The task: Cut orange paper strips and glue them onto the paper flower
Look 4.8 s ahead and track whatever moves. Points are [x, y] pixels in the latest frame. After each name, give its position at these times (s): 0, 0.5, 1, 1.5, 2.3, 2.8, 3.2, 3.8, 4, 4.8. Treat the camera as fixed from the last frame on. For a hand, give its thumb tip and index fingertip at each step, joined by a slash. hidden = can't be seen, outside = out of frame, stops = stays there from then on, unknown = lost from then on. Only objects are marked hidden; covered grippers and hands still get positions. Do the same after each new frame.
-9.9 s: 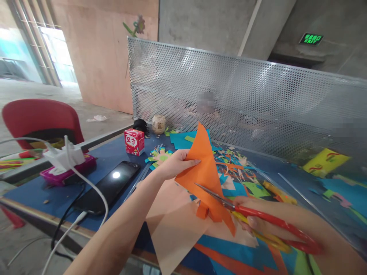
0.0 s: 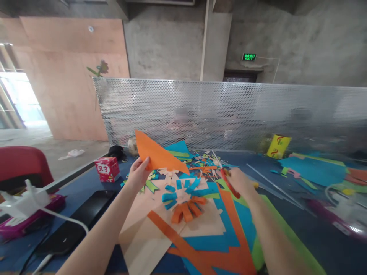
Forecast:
orange paper sheet: [156, 156] [157, 118] [168, 149] [171, 159] stops
red and yellow scissors: [227, 177] [218, 185] [218, 189] [219, 191] [218, 196] [218, 196] [218, 196] [218, 192] [217, 191] [217, 196]
orange paper strip: [175, 239] [175, 239] [175, 239] [185, 248] [177, 206] [184, 187] [182, 185] [180, 191] [172, 179] [172, 172]
left hand: [151, 158]/[151, 156] [154, 124]/[155, 122] [158, 149]/[158, 149] [179, 215]/[185, 207] [178, 195]/[175, 187] [181, 179]/[177, 176] [178, 179]/[176, 175] [171, 176]/[171, 165] [174, 179]/[172, 165] [173, 181]/[174, 169]
right hand: [218, 172]/[225, 182] [215, 180]/[223, 180] [217, 185]/[224, 181] [215, 184]/[221, 180] [204, 176]/[205, 183] [189, 195]/[190, 197] [206, 178]/[206, 179] [225, 196]/[225, 194] [226, 196]/[224, 192] [214, 197]/[210, 186]

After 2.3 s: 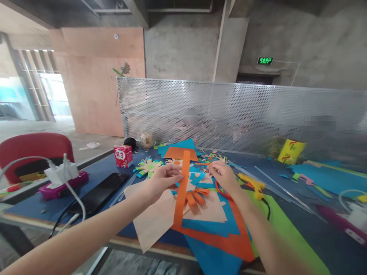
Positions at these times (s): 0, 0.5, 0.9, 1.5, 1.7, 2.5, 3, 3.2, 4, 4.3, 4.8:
red and yellow scissors: [221, 187] [221, 187] [221, 187] [221, 185] [221, 184] [220, 183] [218, 187] [215, 188] [214, 189] [213, 188] [215, 185]
orange paper strip: [182, 189] [189, 176] [187, 174] [185, 179] [179, 167] [180, 161] [186, 165] [189, 171] [189, 174] [187, 174] [185, 171]
left hand: [184, 177]/[182, 172] [187, 166]/[184, 165] [184, 166]/[183, 164] [178, 163]/[179, 155] [180, 166]/[180, 154] [180, 167]/[181, 157] [186, 178]/[189, 167] [186, 183]/[191, 173] [186, 184]/[192, 175] [186, 182]/[191, 169] [181, 167]/[187, 161]
right hand: [209, 167]/[209, 174] [193, 182]/[194, 184] [211, 171]/[210, 172] [229, 190]/[228, 189] [230, 190]/[227, 187] [217, 187]/[214, 178] [217, 192]/[213, 190] [214, 197]/[210, 194] [213, 198]/[212, 201] [214, 196]/[215, 200] [213, 191]/[216, 195]

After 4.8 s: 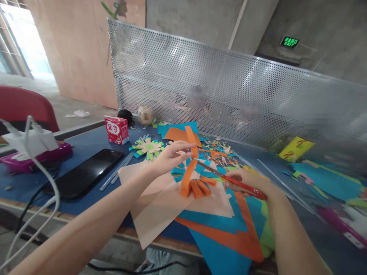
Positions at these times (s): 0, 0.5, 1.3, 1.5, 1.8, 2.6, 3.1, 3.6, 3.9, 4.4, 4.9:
red and yellow scissors: [232, 180] [227, 181] [227, 183] [227, 183] [226, 183] [218, 177] stops
orange paper strip: [193, 158] [195, 159] [196, 164] [196, 164] [189, 142] [179, 138] [179, 138] [179, 139] [180, 140] [180, 140] [183, 142]
left hand: [192, 154]/[198, 146] [192, 153]/[202, 153] [193, 155]/[204, 154] [194, 155]/[204, 155] [190, 152]/[191, 138] [185, 143]/[183, 145] [186, 144]/[183, 144] [186, 145]/[184, 145] [187, 145]/[183, 146] [187, 145]/[184, 146] [189, 147]/[185, 149]
right hand: [225, 185]/[227, 189] [225, 187]/[223, 191] [222, 188]/[221, 193] [220, 189]/[222, 194] [223, 186]/[225, 191] [209, 177]/[213, 182] [209, 179]/[215, 183] [209, 175]/[216, 184] stops

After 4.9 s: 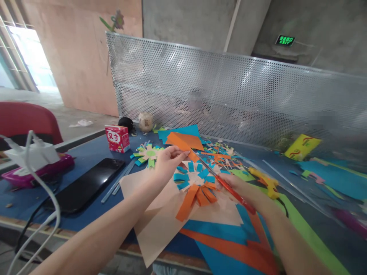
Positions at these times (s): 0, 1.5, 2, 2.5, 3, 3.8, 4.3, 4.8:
orange paper strip: [184, 147] [188, 149] [189, 150] [190, 152] [192, 153] [193, 155] [195, 157] [196, 159]
left hand: [190, 152]/[186, 155] [192, 153]/[187, 156] [194, 154]/[188, 158] [195, 156]/[192, 158] [193, 153]/[189, 157] [196, 156]/[192, 161] [197, 158]/[195, 162] [198, 160]/[197, 164]

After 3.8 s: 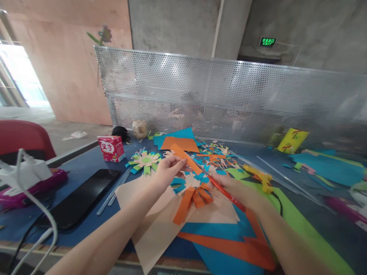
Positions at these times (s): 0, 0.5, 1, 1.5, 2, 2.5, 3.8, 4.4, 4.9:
red and yellow scissors: [218, 186] [218, 186] [218, 186] [217, 187] [217, 186] [216, 187] hidden [251, 170] [239, 189]
orange paper strip: [186, 159] [188, 161] [189, 162] [191, 164] [192, 165] [194, 167] [187, 162] [180, 159] [189, 165]
left hand: [188, 159]/[185, 164] [190, 161]/[188, 165] [191, 163]/[191, 166] [193, 164]/[192, 167] [194, 165]/[192, 169] [195, 167]/[192, 172] [189, 162]/[187, 165] [182, 160]/[179, 162] [190, 167]/[187, 167]

